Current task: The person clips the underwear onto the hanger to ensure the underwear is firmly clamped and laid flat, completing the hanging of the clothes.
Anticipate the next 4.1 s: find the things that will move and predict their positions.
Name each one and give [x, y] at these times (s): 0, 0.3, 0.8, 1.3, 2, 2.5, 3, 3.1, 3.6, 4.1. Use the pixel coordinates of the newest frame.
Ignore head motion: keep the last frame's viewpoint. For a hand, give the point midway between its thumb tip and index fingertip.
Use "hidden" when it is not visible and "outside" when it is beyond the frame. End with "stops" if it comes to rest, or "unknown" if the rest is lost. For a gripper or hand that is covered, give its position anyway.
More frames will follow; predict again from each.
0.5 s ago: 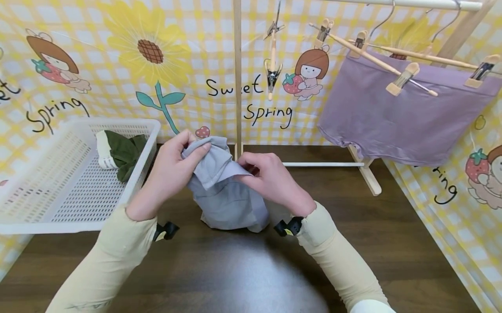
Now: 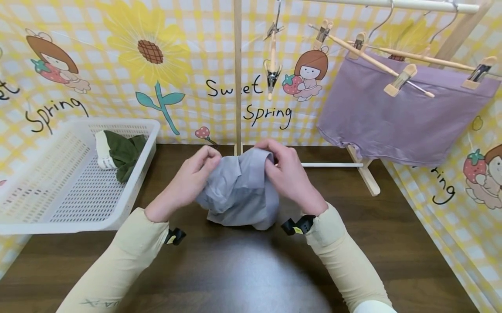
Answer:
grey boxer underwear: [239, 190] [247, 181] [243, 184] [237, 216] [249, 248] [252, 241] [255, 239] stops
left hand: [214, 160] [218, 177] [198, 163] [191, 160] [219, 194] [209, 174] [212, 171] [218, 176] [220, 201] [230, 293]
right hand: [251, 154] [268, 142] [278, 156] [296, 164] [270, 185] [270, 174] [275, 177] [273, 181] [279, 187] [291, 234]

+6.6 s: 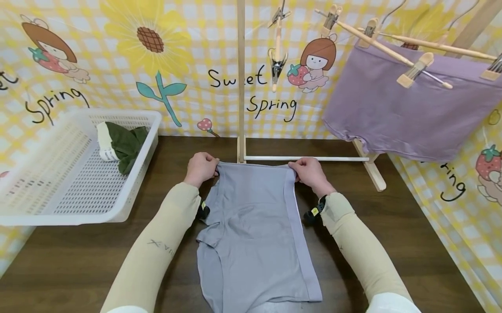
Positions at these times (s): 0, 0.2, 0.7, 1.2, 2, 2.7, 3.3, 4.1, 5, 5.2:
left hand: [211, 161] [214, 158] [218, 157] [237, 195] [230, 239] [220, 243] [229, 138] [235, 83] stops
right hand: [280, 167] [277, 164] [280, 164] [269, 193] [271, 229] [277, 234] [271, 211] [272, 202] [294, 146] [303, 126]

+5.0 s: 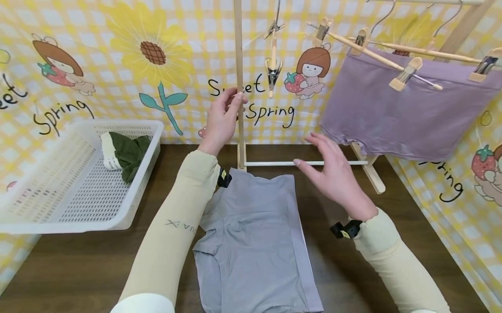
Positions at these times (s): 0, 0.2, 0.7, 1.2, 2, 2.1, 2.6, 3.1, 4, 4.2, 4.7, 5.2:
wooden clip hanger: [367, 51] [367, 51] [367, 51] [367, 51] [359, 47] [359, 47] [373, 34] [356, 57] [342, 92] [339, 98] [331, 103] [330, 118]
right hand: [292, 149] [300, 130] [331, 69] [358, 34] [349, 39] [349, 38] [362, 30] [351, 53] [335, 92] [331, 97] [326, 103] [327, 118]

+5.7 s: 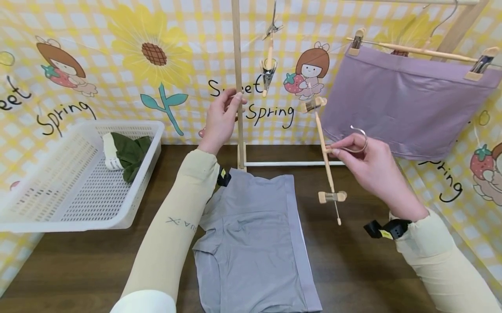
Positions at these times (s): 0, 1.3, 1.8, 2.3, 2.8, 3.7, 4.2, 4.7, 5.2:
wooden clip hanger: [325, 150] [301, 219] [300, 224] [301, 226] stops
left hand: [233, 92] [232, 93] [233, 93] [233, 93] [233, 93] [232, 98] [241, 133] [270, 174] [272, 178]
right hand: [322, 150] [298, 216] [297, 221] [311, 211] [311, 217] [310, 217] [312, 189] [301, 175] [293, 186]

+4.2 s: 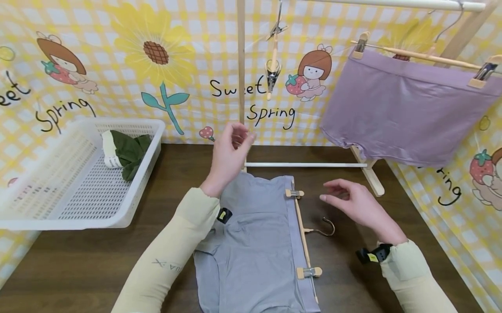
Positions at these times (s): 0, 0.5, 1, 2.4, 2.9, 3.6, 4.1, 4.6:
wooden clip hanger: [302, 230] [302, 230] [303, 230] [314, 225] [308, 226] stops
left hand: [243, 134] [271, 175] [272, 179] [271, 177] [273, 183] [273, 180] [274, 181] [276, 177]
right hand: [313, 191] [301, 177] [293, 188] [302, 188] [297, 188] [297, 183] stops

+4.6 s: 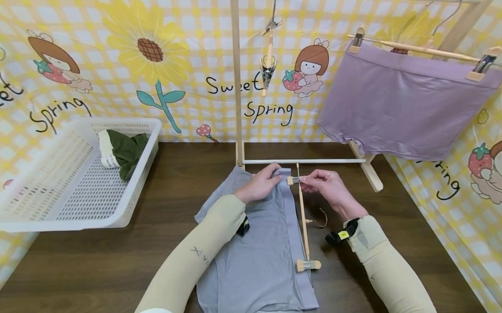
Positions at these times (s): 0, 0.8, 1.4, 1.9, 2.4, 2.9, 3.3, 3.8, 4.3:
grey boxer underwear: [253, 241] [254, 240] [253, 241] [253, 237] [253, 231] [247, 217] [246, 223] stops
wooden clip hanger: [304, 221] [303, 220] [302, 220] [305, 216] [305, 210] [300, 201] stops
left hand: [274, 175] [275, 175] [274, 171] [252, 184] [225, 169] [223, 155] [223, 159] [232, 175] [240, 200]
right hand: [293, 180] [291, 180] [290, 180] [294, 176] [294, 171] [290, 163] [289, 169] [297, 170] [295, 200]

